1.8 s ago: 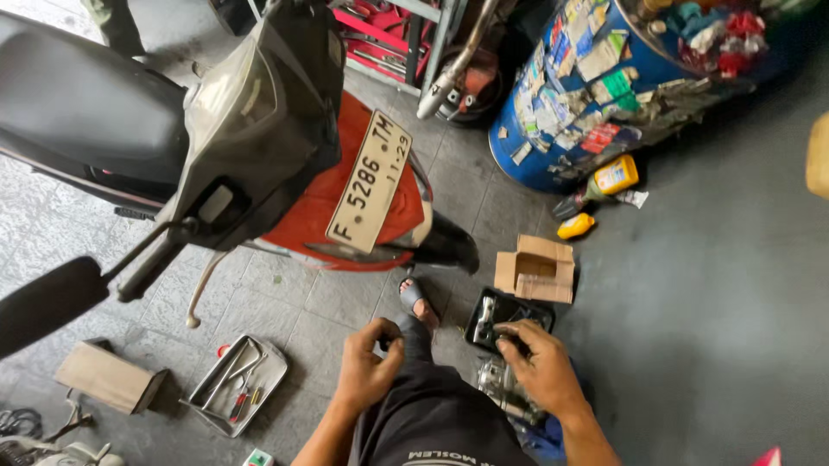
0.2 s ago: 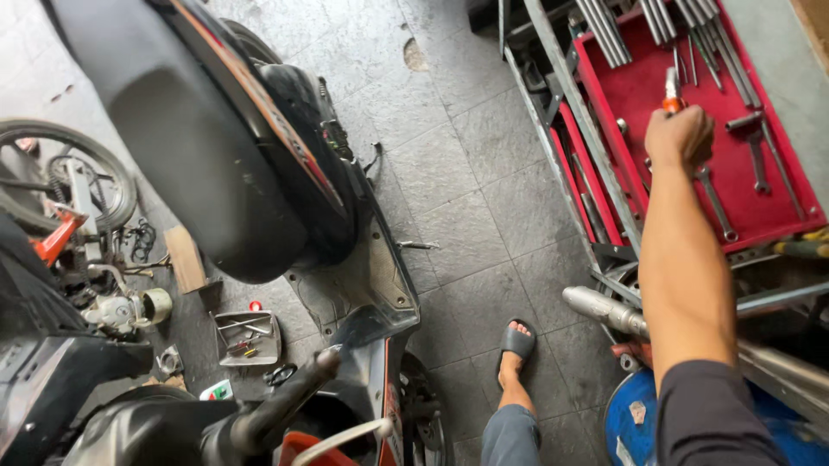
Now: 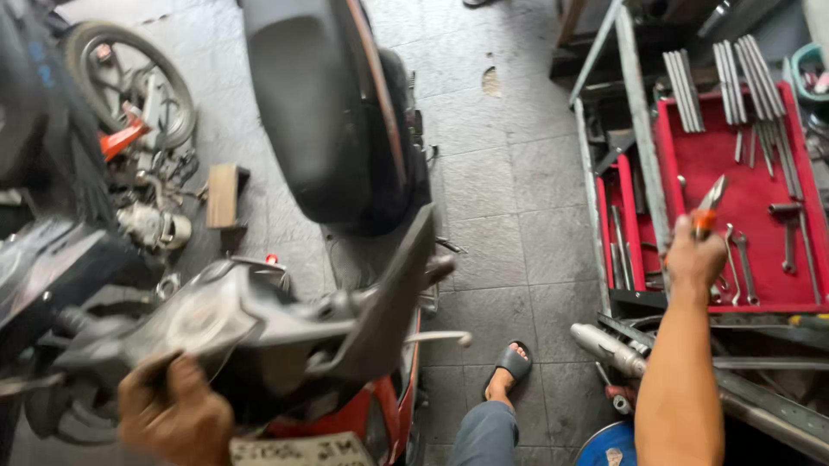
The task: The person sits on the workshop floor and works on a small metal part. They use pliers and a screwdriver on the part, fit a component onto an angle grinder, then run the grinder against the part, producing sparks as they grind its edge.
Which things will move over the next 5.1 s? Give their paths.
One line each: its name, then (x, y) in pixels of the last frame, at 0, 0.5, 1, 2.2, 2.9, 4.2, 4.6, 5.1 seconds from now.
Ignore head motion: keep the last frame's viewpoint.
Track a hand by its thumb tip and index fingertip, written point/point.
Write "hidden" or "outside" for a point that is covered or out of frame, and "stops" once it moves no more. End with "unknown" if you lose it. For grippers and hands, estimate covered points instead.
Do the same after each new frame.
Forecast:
orange-handled pliers: (706, 216) outside outside outside outside outside outside outside
left hand: (175, 339)/(168, 341) outside outside outside outside outside outside outside
right hand: (686, 203)/(693, 218) outside outside outside outside outside outside outside

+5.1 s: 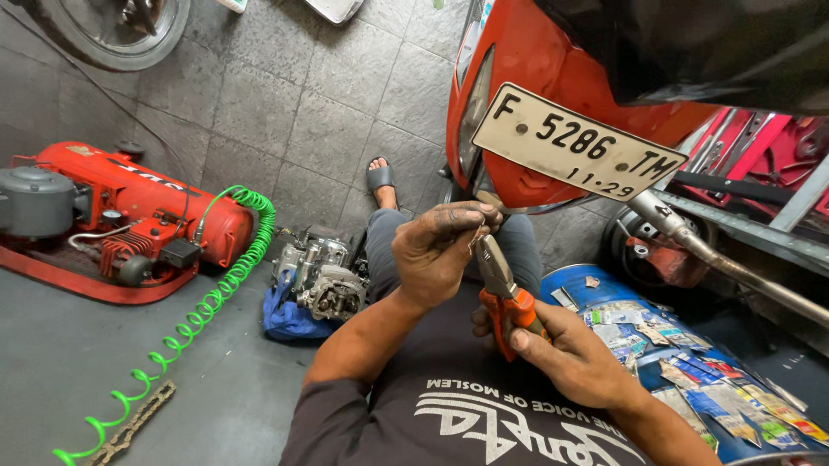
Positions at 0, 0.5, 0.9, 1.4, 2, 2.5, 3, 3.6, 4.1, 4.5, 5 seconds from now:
orange-handled pliers: (506, 296) (506, 302) (507, 304) (521, 318) (523, 337) (524, 305) (536, 311) (535, 308) (538, 299) (564, 285) (440, 236)
small carbon brush with copper wire: (483, 230) (491, 239) (485, 256) (495, 265) (500, 288) (504, 269) (514, 272) (507, 282) (511, 268) (450, 230) (365, 178)
left hand: (479, 230)/(477, 221) (487, 237)/(485, 231) (486, 248)/(488, 239) (477, 294)/(482, 275) (483, 301)/(476, 303) (486, 271)/(466, 301) (499, 292)/(495, 279) (498, 298)/(505, 280) (506, 277)/(508, 270) (532, 262)/(532, 254) (362, 198)/(352, 179)
right hand: (515, 334)/(486, 303) (511, 339)/(484, 310) (509, 341)/(489, 323) (502, 352)/(498, 290) (511, 365)/(499, 316) (518, 328)/(520, 284) (528, 333)/(526, 286) (532, 352)/(509, 314) (543, 329)/(526, 282) (566, 312)/(554, 265) (428, 281)/(412, 236)

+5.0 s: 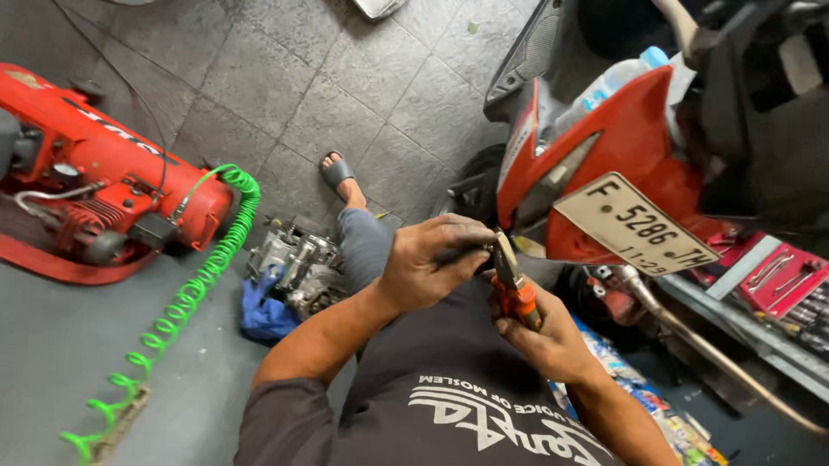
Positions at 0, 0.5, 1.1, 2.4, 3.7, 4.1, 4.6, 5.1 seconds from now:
orange-handled pliers: (517, 287) (409, 253) (370, 195) (28, 19) outside outside outside outside
small carbon brush with copper wire: (496, 237) (322, 133) (235, 68) outside hidden outside outside outside
left hand: (484, 253)/(486, 237) (320, 151)/(305, 122) (241, 88)/(226, 59) outside unknown
right hand: (500, 328)/(486, 281) (357, 270)/(354, 230) (320, 185)/(324, 133) outside outside outside outside outside

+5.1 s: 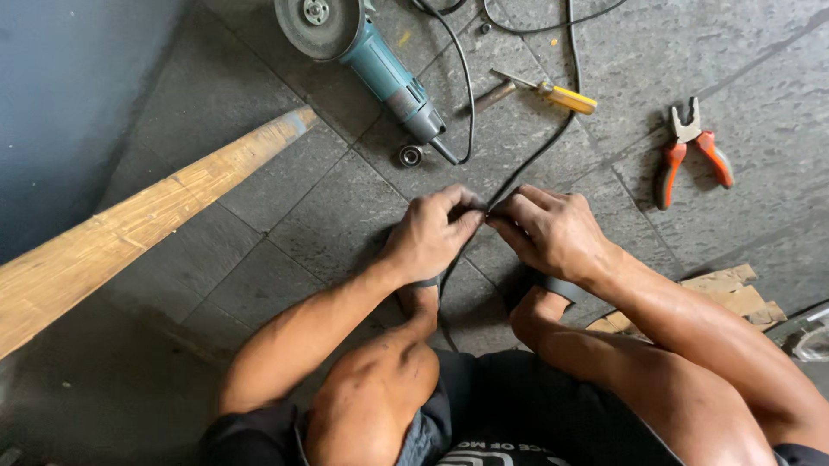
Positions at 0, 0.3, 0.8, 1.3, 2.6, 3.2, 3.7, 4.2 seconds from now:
small carbon brush with copper wire: (486, 214) (493, 263) (488, 255) (482, 246) (493, 257) (501, 257) (507, 249) (522, 255)
left hand: (510, 198)/(507, 194) (490, 269)/(478, 265) (388, 257)/(391, 277) (494, 251)/(493, 254) (496, 252)/(494, 245) (496, 258)/(496, 255) (510, 263)/(508, 232) (513, 256)/(506, 251)
right hand: (486, 226)/(491, 208) (499, 279)/(507, 267) (580, 277)/(597, 279) (497, 275)/(488, 241) (505, 276)/(503, 243) (507, 267)/(519, 250) (519, 255)/(524, 246) (527, 260)/(533, 253)

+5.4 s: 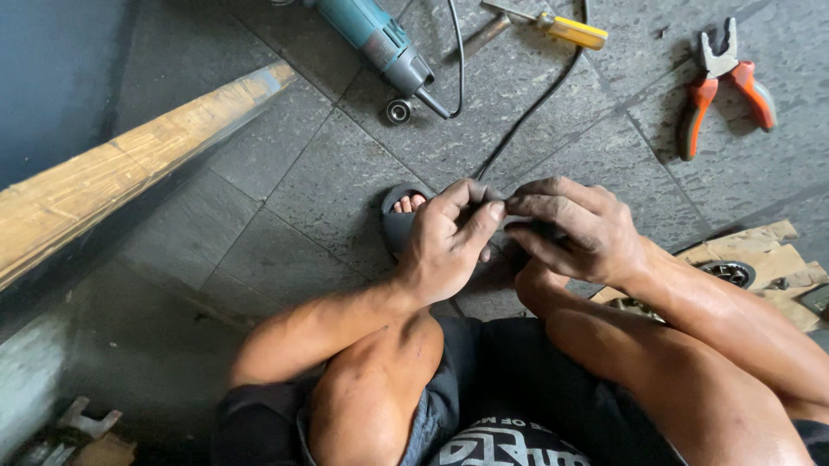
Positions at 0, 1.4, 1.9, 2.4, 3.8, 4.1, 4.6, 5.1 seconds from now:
teal angle grinder: (365, 28) outside outside outside (307, 26) (304, 34) stops
small carbon brush with copper wire: (504, 207) (533, 22) (397, 36) (401, 46) (389, 111) stops
left hand: (500, 207)/(503, 211) outside unknown
right hand: (526, 227)/(531, 208) outside outside outside (394, 133)/(410, 125) (390, 140)/(411, 135) (385, 137)/(402, 123) (386, 136)/(396, 113)

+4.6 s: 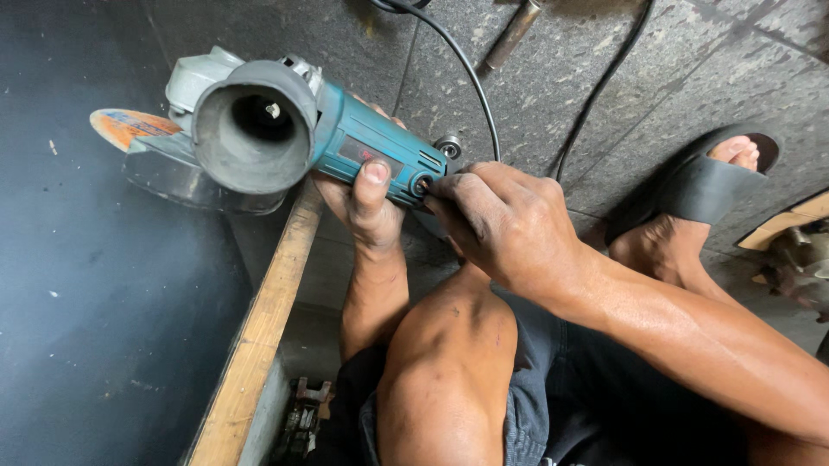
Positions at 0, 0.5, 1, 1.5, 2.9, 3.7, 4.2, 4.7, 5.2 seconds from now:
teal angle grinder: (317, 140) (323, 141) (323, 112) (307, 70) (292, 67) stops
small carbon brush with copper wire: (425, 186) (426, 190) (469, 132) (517, 67) (401, 109) (464, 175) (450, 186) (438, 186) (431, 195)
small coil spring: hidden hidden hidden hidden hidden (509, 141) (478, 163) (479, 168) (482, 170)
left hand: (374, 145)/(339, 67) (380, 144)/(352, 74) (360, 68)/(312, 19) outside outside (460, 180)/(444, 165) (442, 199)/(431, 187) (430, 194)/(417, 180) (429, 202)/(409, 189)
right hand: (436, 210)/(448, 193) (437, 210)/(438, 188) (454, 183)/(457, 170) (518, 38)/(518, 34) outside (539, 145)/(523, 123) (481, 173)/(471, 149) (487, 184)/(493, 153) (489, 186)/(494, 156)

